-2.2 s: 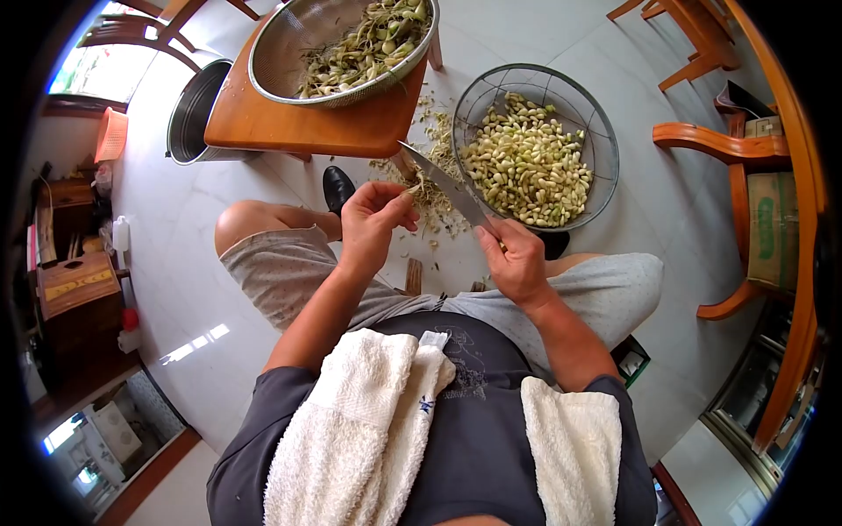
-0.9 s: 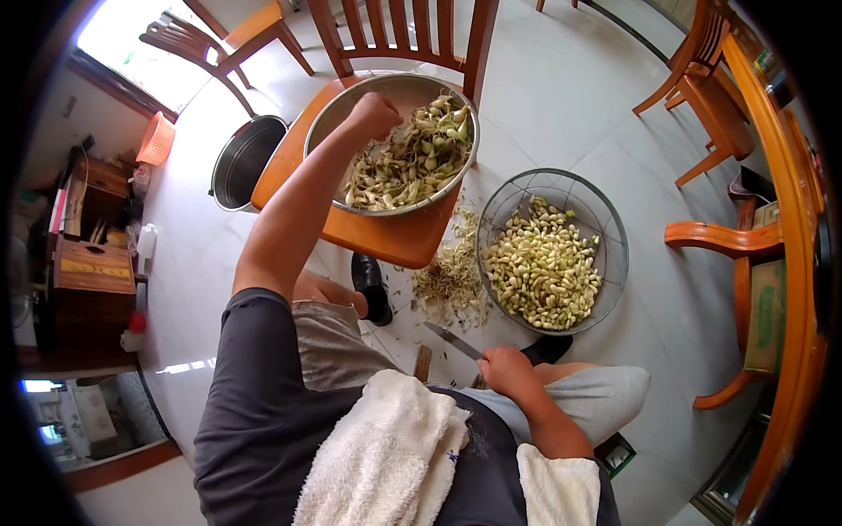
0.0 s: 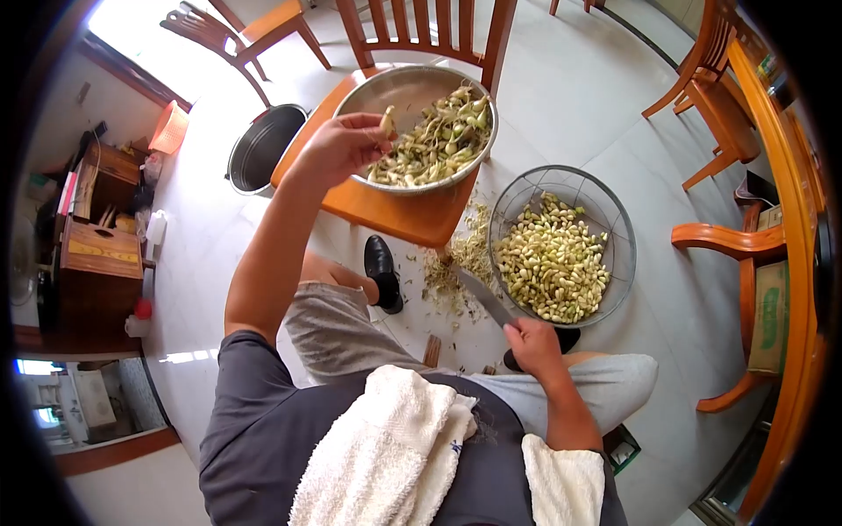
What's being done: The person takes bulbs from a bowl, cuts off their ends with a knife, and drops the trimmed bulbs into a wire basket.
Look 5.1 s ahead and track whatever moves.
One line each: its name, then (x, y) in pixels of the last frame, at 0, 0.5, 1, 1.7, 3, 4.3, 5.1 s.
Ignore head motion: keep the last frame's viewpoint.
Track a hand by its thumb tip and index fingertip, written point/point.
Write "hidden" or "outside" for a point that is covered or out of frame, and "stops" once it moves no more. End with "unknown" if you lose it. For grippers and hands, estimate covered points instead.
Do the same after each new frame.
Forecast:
steel kitchen knife: (492, 304) (483, 288) (480, 306) (493, 295) (486, 298) (484, 313) (483, 323)
small pale bulb: (387, 124) (448, 270) (443, 276) (437, 284) (455, 282) (459, 278) hidden
left hand: (380, 128)/(389, 123) (441, 277)/(448, 274) (453, 289)/(457, 293) (429, 279)/(441, 280) (444, 281)/(444, 280) (449, 278)/(456, 272) (489, 143)/(484, 145)
right hand: (509, 328)/(512, 333) (510, 328)/(512, 311) (507, 334)/(509, 312) (508, 326)/(510, 329) (502, 334)/(503, 323) (495, 339)/(498, 337) (496, 341)/(503, 346)

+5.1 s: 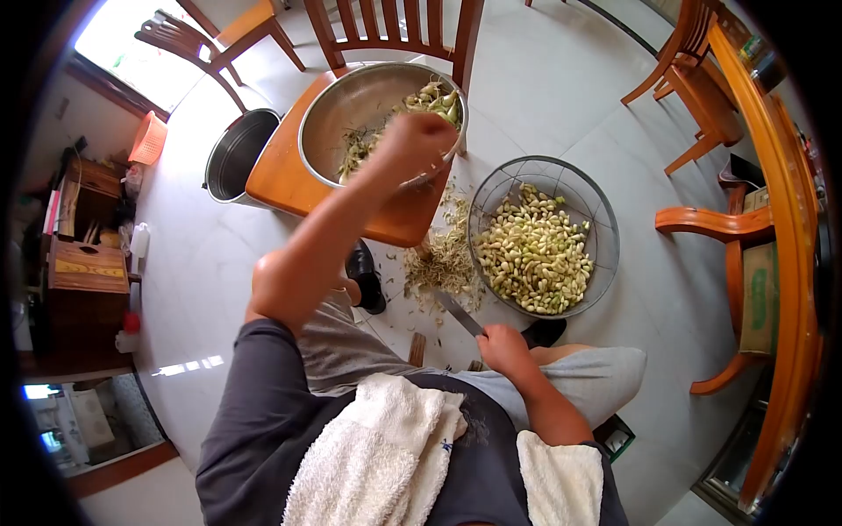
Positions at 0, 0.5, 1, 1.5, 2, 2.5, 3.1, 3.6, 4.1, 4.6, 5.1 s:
steel kitchen knife: (464, 320) (457, 320) (466, 311) (450, 309) (443, 316) (442, 316) (464, 298) (463, 301) (444, 318) stops
small pale bulb: hidden hidden (351, 79) (386, 179) (424, 288) (419, 292) (413, 296) (414, 285) (415, 288) stops
left hand: (457, 138)/(453, 140) (401, 105)/(393, 110) (355, 84)/(351, 83) (405, 278)/(409, 272) (424, 297)/(430, 285) (424, 308)/(427, 298) (413, 297)/(416, 287) (408, 286)/(423, 279) (416, 301)/(422, 289) (422, 305)/(424, 289) (423, 308)/(426, 294)
right hand: (478, 338)/(486, 341) (474, 340)/(481, 342) (481, 329)/(485, 331) (480, 337)/(478, 316) (480, 338)/(476, 316) (476, 337)/(472, 319) (481, 327)/(481, 320) (482, 330)/(480, 317) (476, 339)/(470, 320) stops

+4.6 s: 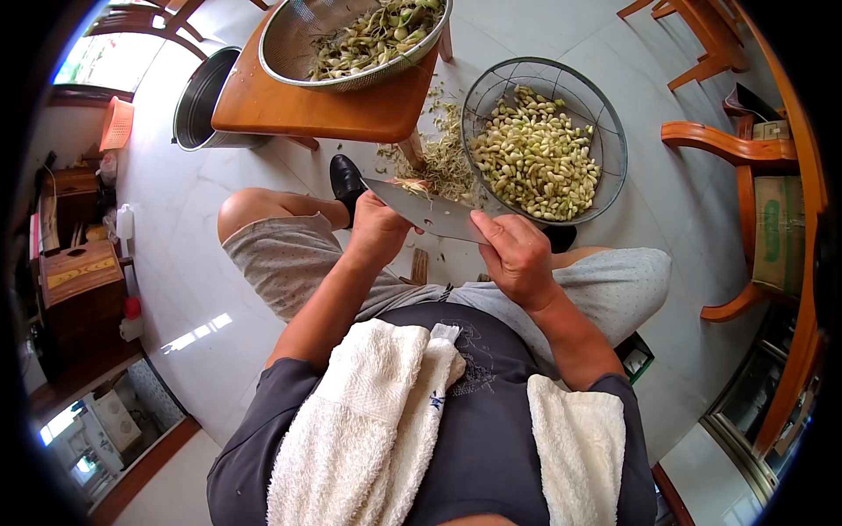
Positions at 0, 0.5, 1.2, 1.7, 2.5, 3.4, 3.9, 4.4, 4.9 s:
steel kitchen knife: (441, 218) (442, 220) (442, 219) (440, 223) (454, 206) (476, 224) (463, 229) (461, 227) (479, 186)
small pale bulb: (410, 187) (412, 188) (418, 188) (416, 193) hidden (464, 172) hidden hidden hidden
small pale bulb: hidden hidden hidden hidden hidden hidden hidden outside (355, 78)
left hand: (417, 202)/(418, 185) (419, 205)/(421, 189) (424, 202)/(427, 189) (403, 196)/(421, 199) (411, 194)/(425, 196) (467, 185)/(464, 162) outside outside (338, 77)/(352, 77)
right hand: (485, 239)/(478, 213) (485, 238)/(478, 212) (485, 238)/(479, 213) (488, 237)/(480, 213) (495, 230)/(487, 206) (497, 240)/(501, 242) (489, 246)/(493, 245) (486, 244)/(490, 245) (501, 218)/(503, 210)

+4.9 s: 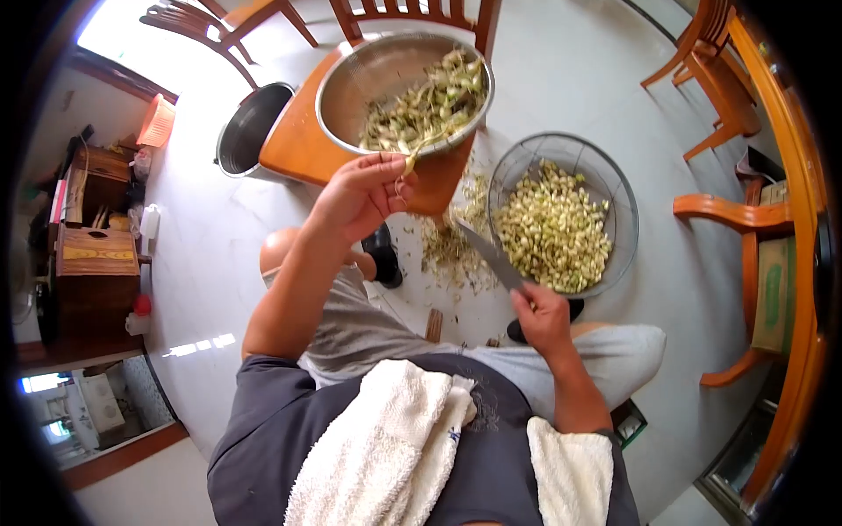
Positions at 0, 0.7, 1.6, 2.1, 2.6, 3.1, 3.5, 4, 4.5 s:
steel kitchen knife: (500, 266) (483, 274) (498, 264) (485, 272) (478, 276) (494, 264) (484, 288) (474, 288) (482, 283)
small pale bulb: (409, 163) hidden (440, 242) (460, 256) (456, 254) (453, 251) hidden hidden hidden
left hand: (395, 160)/(406, 161) (453, 260)/(457, 258) (437, 246)/(439, 238) (458, 254)/(456, 252) (454, 259)/(456, 253) (443, 251)/(456, 251) (548, 234)/(539, 200) (447, 54)/(444, 51) (435, 40)/(435, 43)
right hand: (516, 296)/(518, 289) (513, 307)/(513, 286) (510, 295)/(511, 291) (506, 303)/(507, 287) (506, 304)/(505, 283) (508, 294)/(515, 300) (496, 306)/(501, 309) (496, 308)/(498, 310) (500, 303)/(503, 305)

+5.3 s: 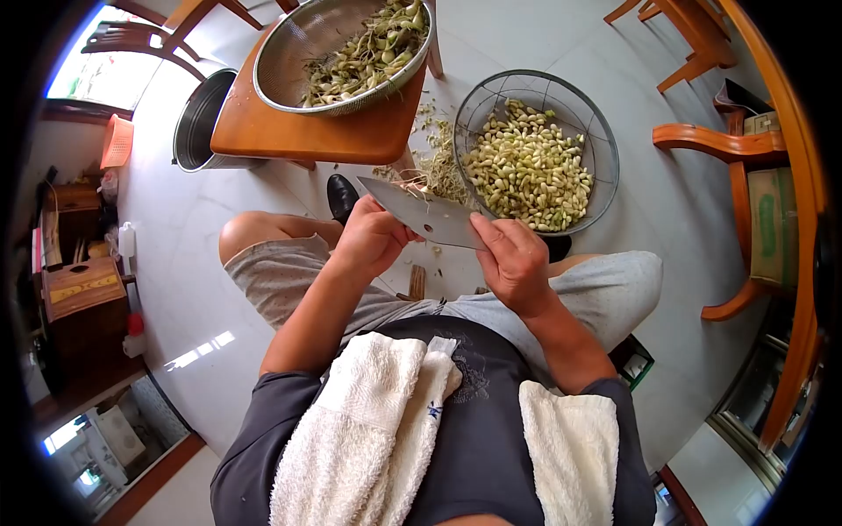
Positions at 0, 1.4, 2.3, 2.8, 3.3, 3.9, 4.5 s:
steel kitchen knife: (439, 221) (461, 198) (445, 212) (458, 243) (454, 240) (448, 240) (471, 187)
small pale bulb: (408, 189) (386, 190) (400, 193) (456, 163) hidden hidden hidden
small pale bulb: hidden hidden hidden hidden hidden (375, 7) (340, 82)
left hand: (412, 221)/(420, 204) (381, 193)/(378, 180) (403, 202)/(396, 187) (462, 170)/(457, 155) (387, 0)/outside (375, 8)/outside (322, 79)/(337, 75)
right hand: (481, 246)/(476, 217) (479, 232)/(480, 230) (470, 241)/(468, 232) (475, 258)/(483, 260) (478, 259)/(484, 261) (475, 257)/(480, 260) (492, 221)/(490, 216)

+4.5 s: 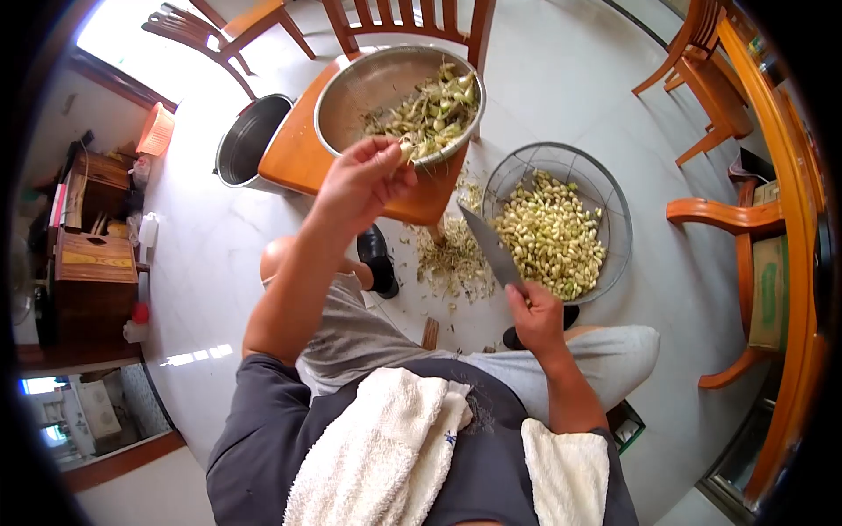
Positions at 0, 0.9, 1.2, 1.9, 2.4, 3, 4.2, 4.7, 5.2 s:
steel kitchen knife: (499, 259) (469, 280) (486, 275) (466, 282) (482, 273) (486, 268) (479, 306) (474, 301) (470, 296)
small pale bulb: (404, 151) (426, 243) (432, 269) (432, 267) (432, 265) (429, 248) hidden hidden hidden
left hand: (390, 147)/(402, 144) (443, 261)/(447, 266) (424, 261)/(436, 261) (442, 265)/(445, 265) (425, 264)/(436, 260) (423, 247)/(422, 239) (550, 213)/(546, 199) (444, 67)/(437, 65) (445, 69)/(436, 63)
right hand: (512, 291)/(511, 287) (500, 305)/(499, 287) (505, 301)/(508, 305) (497, 307)/(495, 287) (500, 300)/(500, 296) (500, 303)/(499, 297) (494, 322)/(500, 324) (493, 318)/(499, 322) (491, 313)/(495, 318)

